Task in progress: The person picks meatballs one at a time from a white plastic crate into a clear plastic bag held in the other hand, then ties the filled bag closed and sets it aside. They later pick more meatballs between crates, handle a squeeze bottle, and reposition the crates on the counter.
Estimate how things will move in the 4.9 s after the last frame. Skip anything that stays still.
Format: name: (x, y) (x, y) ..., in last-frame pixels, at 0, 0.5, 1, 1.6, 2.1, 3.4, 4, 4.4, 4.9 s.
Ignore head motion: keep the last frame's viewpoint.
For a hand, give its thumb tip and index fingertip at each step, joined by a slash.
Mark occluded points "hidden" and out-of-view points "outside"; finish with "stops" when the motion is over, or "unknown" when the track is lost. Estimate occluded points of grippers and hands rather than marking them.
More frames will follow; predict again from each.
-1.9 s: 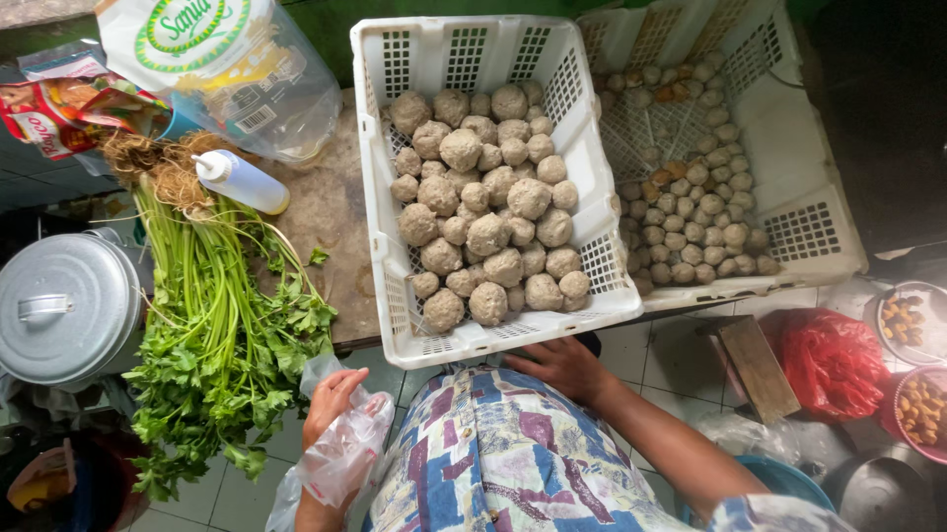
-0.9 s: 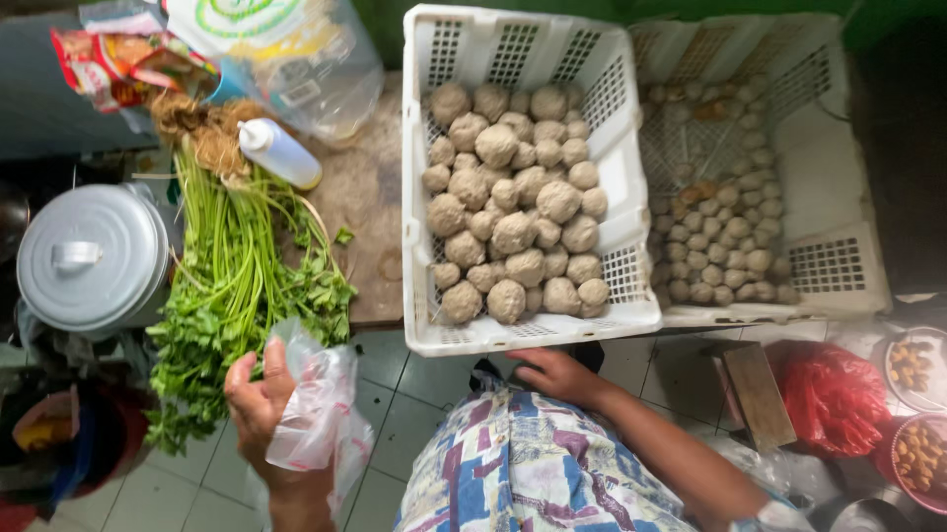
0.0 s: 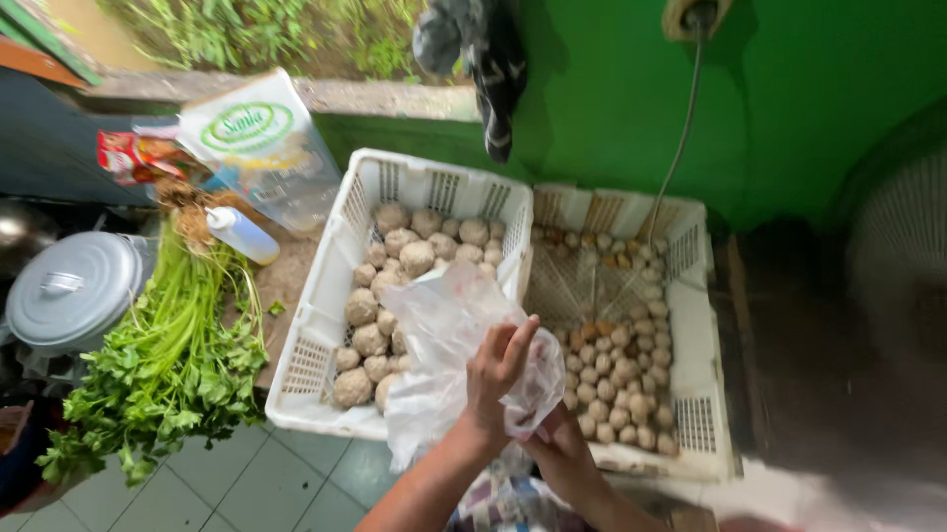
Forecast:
clear plastic bag: (459, 347) (503, 367) (436, 378) (408, 410) (396, 400) (424, 373) (417, 377) (429, 366) (419, 376)
small meatball: hidden hidden hidden hidden hidden hidden hidden (625, 361) (571, 374)
left hand: (530, 341)/(533, 309) (509, 383)/(522, 380) (419, 336)/(409, 308) (370, 405)/(390, 408) (331, 382)/(357, 375) (385, 386)/(392, 342) (366, 397)/(370, 357) (393, 379)/(386, 346) (362, 387)/(374, 347)
right hand: (507, 428)/(514, 378) (536, 320)/(534, 305) (460, 329)/(466, 291) (447, 400)/(434, 398) (481, 408)/(486, 400) (495, 408)/(502, 392) (631, 396)/(630, 375) (607, 368)/(609, 350) (453, 377)/(436, 349)

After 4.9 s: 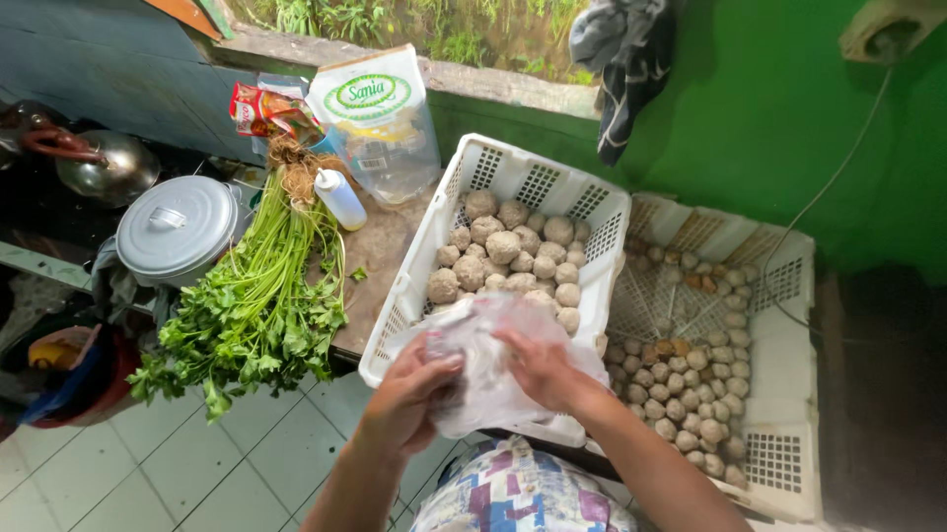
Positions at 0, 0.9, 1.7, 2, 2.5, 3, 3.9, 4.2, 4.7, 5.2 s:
clear plastic bag: (496, 362) (502, 384) (501, 366) (512, 361) (530, 363) (516, 366) (515, 368) (514, 372) (521, 369) (525, 357)
small meatball: (637, 388) (522, 393) (519, 350) (518, 332) (523, 343) (527, 352) stops
small meatball: hidden hidden (506, 377) (530, 381) (544, 391) (527, 383) stops
left hand: (455, 362)/(467, 326) (459, 366)/(462, 335) (469, 334)/(490, 320) (459, 329)/(493, 321) (546, 365)/(533, 332) (491, 346)/(502, 332) (489, 353)/(487, 324) (485, 360)/(485, 331) (501, 369)/(494, 326) (510, 356)/(504, 318)
right hand: (519, 370)/(504, 339) (632, 397)/(631, 396) (541, 359)/(510, 356) (529, 388)/(550, 335) (580, 376)/(599, 347) (580, 367)/(567, 353) (623, 388)/(632, 362) (637, 365)/(635, 348) (649, 377)/(642, 365) (640, 426)/(648, 411)

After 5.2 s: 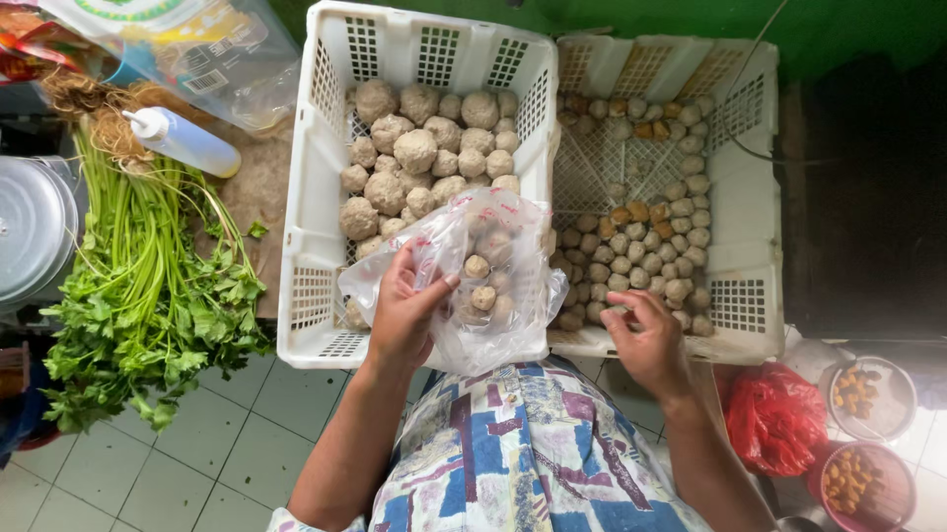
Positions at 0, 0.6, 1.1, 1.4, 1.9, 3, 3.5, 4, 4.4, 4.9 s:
left hand: (454, 283)/(437, 239) (436, 273)/(442, 247) (437, 259)/(453, 242) (441, 256)/(461, 243) (454, 255)/(475, 241) (437, 249)/(453, 229) (445, 248)/(463, 226) (429, 248)/(454, 228) (420, 252)/(447, 236) (428, 241)/(451, 222)
right hand: (606, 308)/(612, 291) (578, 322)/(583, 304) (571, 306)/(575, 286) (567, 297)/(571, 279) (572, 283)/(575, 265) (591, 224)/(580, 224) (596, 220)/(589, 212) (606, 216)/(603, 202) (583, 247)/(573, 235) (565, 256)/(551, 239)

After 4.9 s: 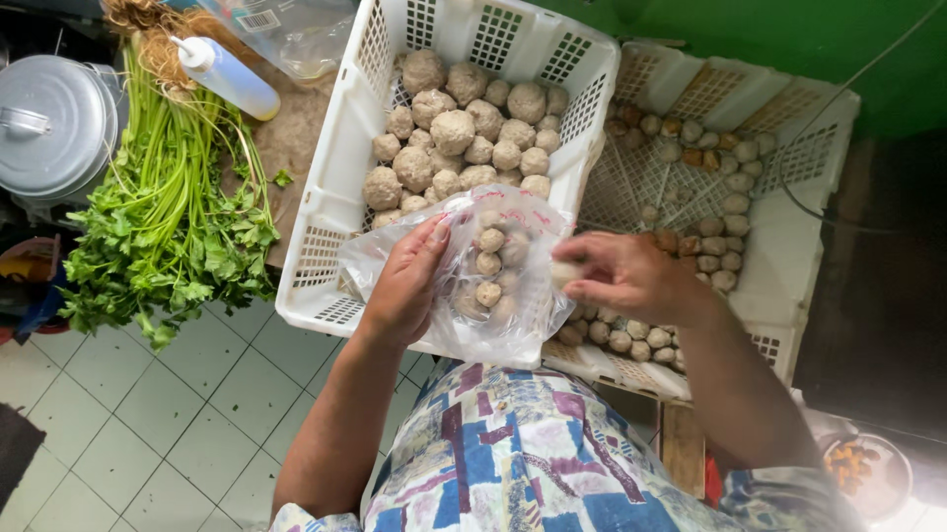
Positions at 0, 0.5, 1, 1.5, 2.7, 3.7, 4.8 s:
small meatball: (565, 273) (477, 272) (474, 272) (473, 273) (474, 274) (477, 276) hidden
right hand: (580, 271)/(570, 250) (583, 300)/(566, 278) (598, 305)/(589, 288) (632, 264)/(635, 246) (601, 263)/(595, 240) (590, 249)/(587, 234) (598, 281)/(589, 259)

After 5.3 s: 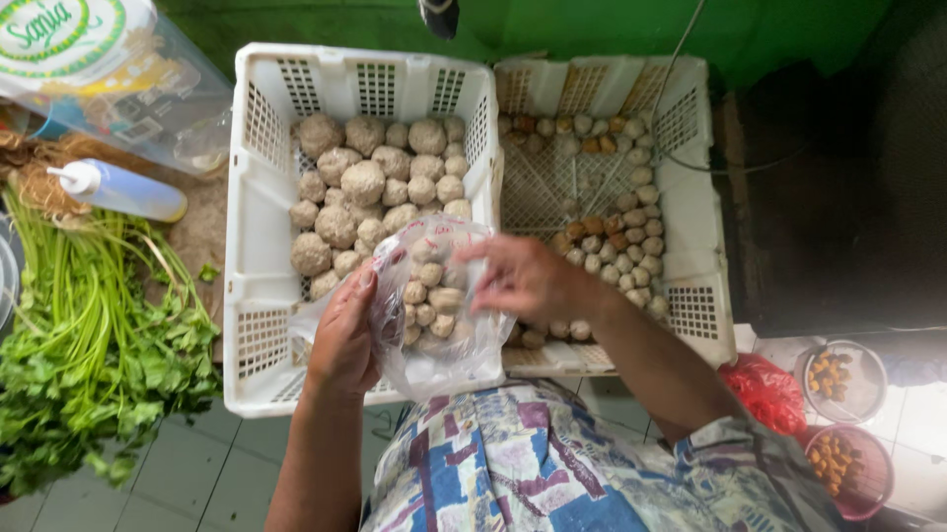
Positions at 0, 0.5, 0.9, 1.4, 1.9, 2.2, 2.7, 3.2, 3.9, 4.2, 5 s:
left hand: (368, 274)/(401, 252) (363, 286)/(392, 262) (375, 276)/(406, 251) (369, 279)/(393, 257) (370, 279)/(389, 255) (367, 298)/(343, 268) (376, 287)/(383, 259) (370, 284)/(381, 256) (372, 283)/(390, 257) (381, 273)/(400, 249) (390, 274)/(412, 264)
right hand: (508, 277)/(497, 252) (556, 281)/(553, 275) (524, 258)/(522, 247) (550, 284)/(550, 268) (528, 266)/(518, 250) (536, 289)/(514, 284) (528, 252)/(524, 236) (544, 303)/(536, 281) (542, 282)/(538, 273) (525, 272)/(518, 252) (505, 297)/(502, 259)

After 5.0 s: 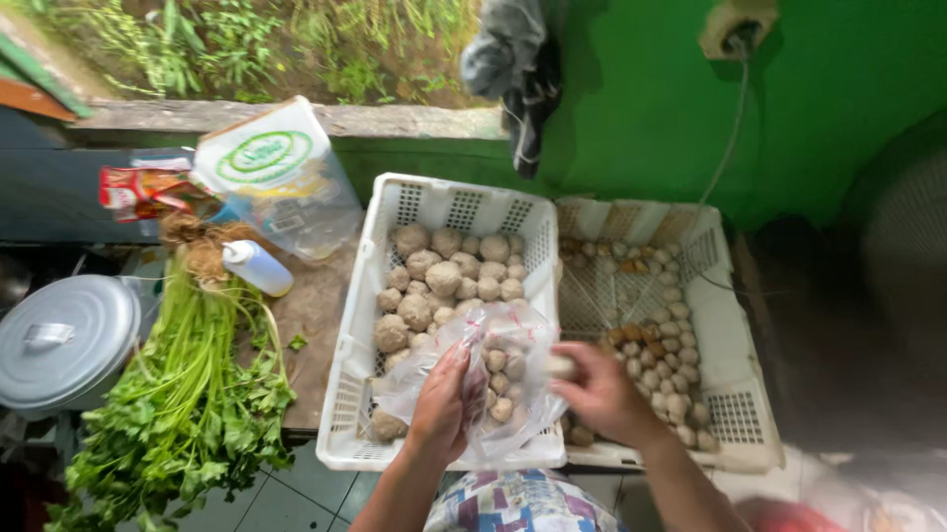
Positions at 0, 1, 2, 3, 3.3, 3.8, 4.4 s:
clear plastic bag: (488, 377) (484, 393) (489, 388) (493, 392) (498, 386) (493, 385) (470, 395)
left hand: (463, 354)/(481, 347) (421, 372)/(436, 351) (440, 365)/(450, 346) (437, 377)/(452, 357) (449, 381)/(464, 358) (461, 366)/(483, 351) (450, 380)/(470, 361)
right hand: (557, 390)/(554, 355) (602, 319)/(596, 307) (579, 286)/(575, 277) (589, 261)/(592, 242) (596, 270)/(589, 259) (540, 365)/(534, 336) (527, 373)/(510, 386)

